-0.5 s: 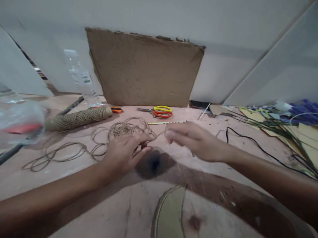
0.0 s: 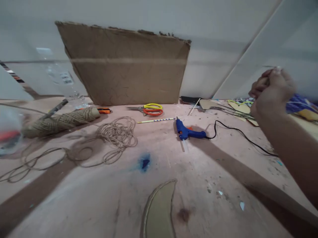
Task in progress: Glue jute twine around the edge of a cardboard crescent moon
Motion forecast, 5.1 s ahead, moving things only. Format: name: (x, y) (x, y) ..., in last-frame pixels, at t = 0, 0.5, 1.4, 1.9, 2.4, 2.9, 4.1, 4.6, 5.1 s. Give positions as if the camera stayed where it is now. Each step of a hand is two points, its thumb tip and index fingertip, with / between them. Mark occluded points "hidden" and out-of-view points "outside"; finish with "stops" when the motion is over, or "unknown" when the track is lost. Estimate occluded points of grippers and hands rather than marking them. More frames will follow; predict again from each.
loose jute twine: (115, 136) (116, 141) (116, 139) (114, 136) (116, 133) (115, 133) (95, 136) (75, 138) (69, 145)
large cardboard sheet: (127, 67) (127, 67) (128, 98) (130, 66) (128, 69) (123, 67) (131, 70) stops
right hand: (273, 53)/(268, 76) (218, 83)/(221, 87) (178, 114)/(190, 120) (164, 179)/(154, 169) (157, 174)/(158, 176) (153, 187)/(150, 184) (156, 165)/(157, 165) (184, 115)/(190, 122) (165, 145)/(158, 147)

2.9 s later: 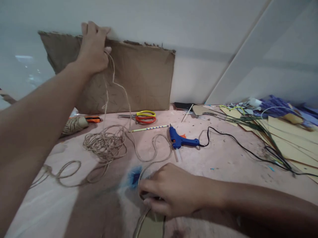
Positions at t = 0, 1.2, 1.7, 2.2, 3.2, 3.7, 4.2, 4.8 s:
cardboard crescent moon: (152, 226) (152, 226) (152, 226) (152, 226) (152, 237) (140, 166) (143, 172) (159, 170)
loose jute twine: (105, 145) (83, 149) (56, 158) (53, 162) (69, 158) (65, 155) stops
large cardboard sheet: (115, 75) (121, 80) stops
blue hot glue gun: (179, 139) (179, 139) (179, 139) (179, 139) (183, 140) (187, 136) (197, 150) (193, 164)
left hand: (117, 55)/(112, 36) (82, 159)/(94, 137) (138, 139)/(133, 146) (102, 138)/(105, 125) (150, 228)/(136, 227) (145, 146)/(130, 158) (126, 188)/(112, 194) (149, 200)/(139, 179)
right hand: (145, 206)/(143, 201) (148, 180)/(150, 179) (176, 127)/(182, 134) (158, 156)/(151, 159) (188, 144)/(185, 138) (186, 141)/(187, 135) (188, 157)/(190, 158) (183, 170)/(184, 171)

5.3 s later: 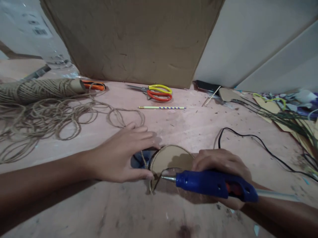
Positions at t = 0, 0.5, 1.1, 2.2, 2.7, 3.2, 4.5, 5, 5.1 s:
blue hot glue gun: (214, 184) (208, 203) (201, 198) (198, 202) stops
left hand: (158, 177)/(160, 153) (156, 175)/(165, 151) (155, 190)/(165, 156) (149, 179)/(164, 159) (156, 177)/(165, 157) stops
right hand: (212, 204)/(195, 181) (207, 210)/(193, 190) (200, 209)/(193, 187) (195, 186)/(192, 189) (194, 187)/(192, 188) (191, 184)/(193, 189) (188, 180)/(192, 188) (190, 182)/(192, 187) (191, 182)/(193, 187)

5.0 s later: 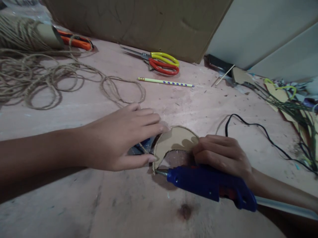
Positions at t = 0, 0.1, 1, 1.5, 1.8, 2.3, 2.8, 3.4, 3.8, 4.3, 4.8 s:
blue hot glue gun: (209, 184) (209, 183) (210, 180) (210, 177) (210, 176) (210, 175) (211, 176) (210, 174) (210, 172) (209, 170) (209, 168)
left hand: (156, 156)/(166, 139) (156, 156)/(165, 139) (155, 153)/(165, 138) (153, 148)/(169, 134) stops
right hand: (196, 164)/(195, 169) (197, 164)/(196, 169) (197, 161)/(197, 166) (187, 162)/(197, 165) (185, 164)/(197, 164) (193, 171)/(198, 164) (186, 168)/(198, 165) (187, 163)/(198, 165) (206, 166)/(201, 165) (203, 173)/(201, 163) (199, 172)/(200, 162)

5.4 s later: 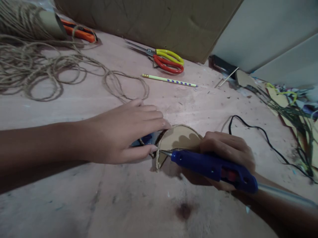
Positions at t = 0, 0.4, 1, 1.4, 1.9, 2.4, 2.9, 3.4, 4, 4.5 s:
blue hot glue gun: (212, 167) (212, 167) (212, 166) (212, 165) (212, 163) (212, 162) (212, 161) (212, 160) stops
right hand: (194, 162)/(202, 159) (196, 166)/(201, 159) (193, 160)/(204, 158) (190, 160)/(201, 157) (196, 159)/(202, 158) (197, 160)/(202, 157) (198, 159)/(202, 157) (197, 157)/(203, 157) (198, 154)/(204, 157) (198, 153)/(206, 157)

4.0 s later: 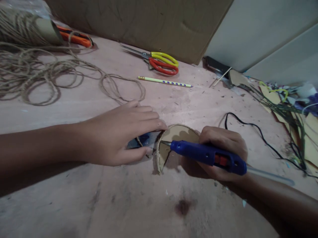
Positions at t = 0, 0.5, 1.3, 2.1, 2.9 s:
cardboard crescent moon: (177, 134) (176, 134) (174, 138) (183, 137) (185, 134)
loose jute twine: (31, 70) (31, 70) (31, 70) (23, 66) hidden
blue hot glue gun: (207, 155) (207, 154) (214, 150) (209, 105) (212, 104)
left hand: (151, 147)/(165, 136) (149, 147)/(165, 136) (150, 147)/(165, 135) (144, 139)/(121, 146) unknown
right hand: (194, 152)/(200, 154) (194, 151)/(202, 154) (200, 150)/(203, 146) (220, 110)/(212, 104) (185, 140)/(178, 122)

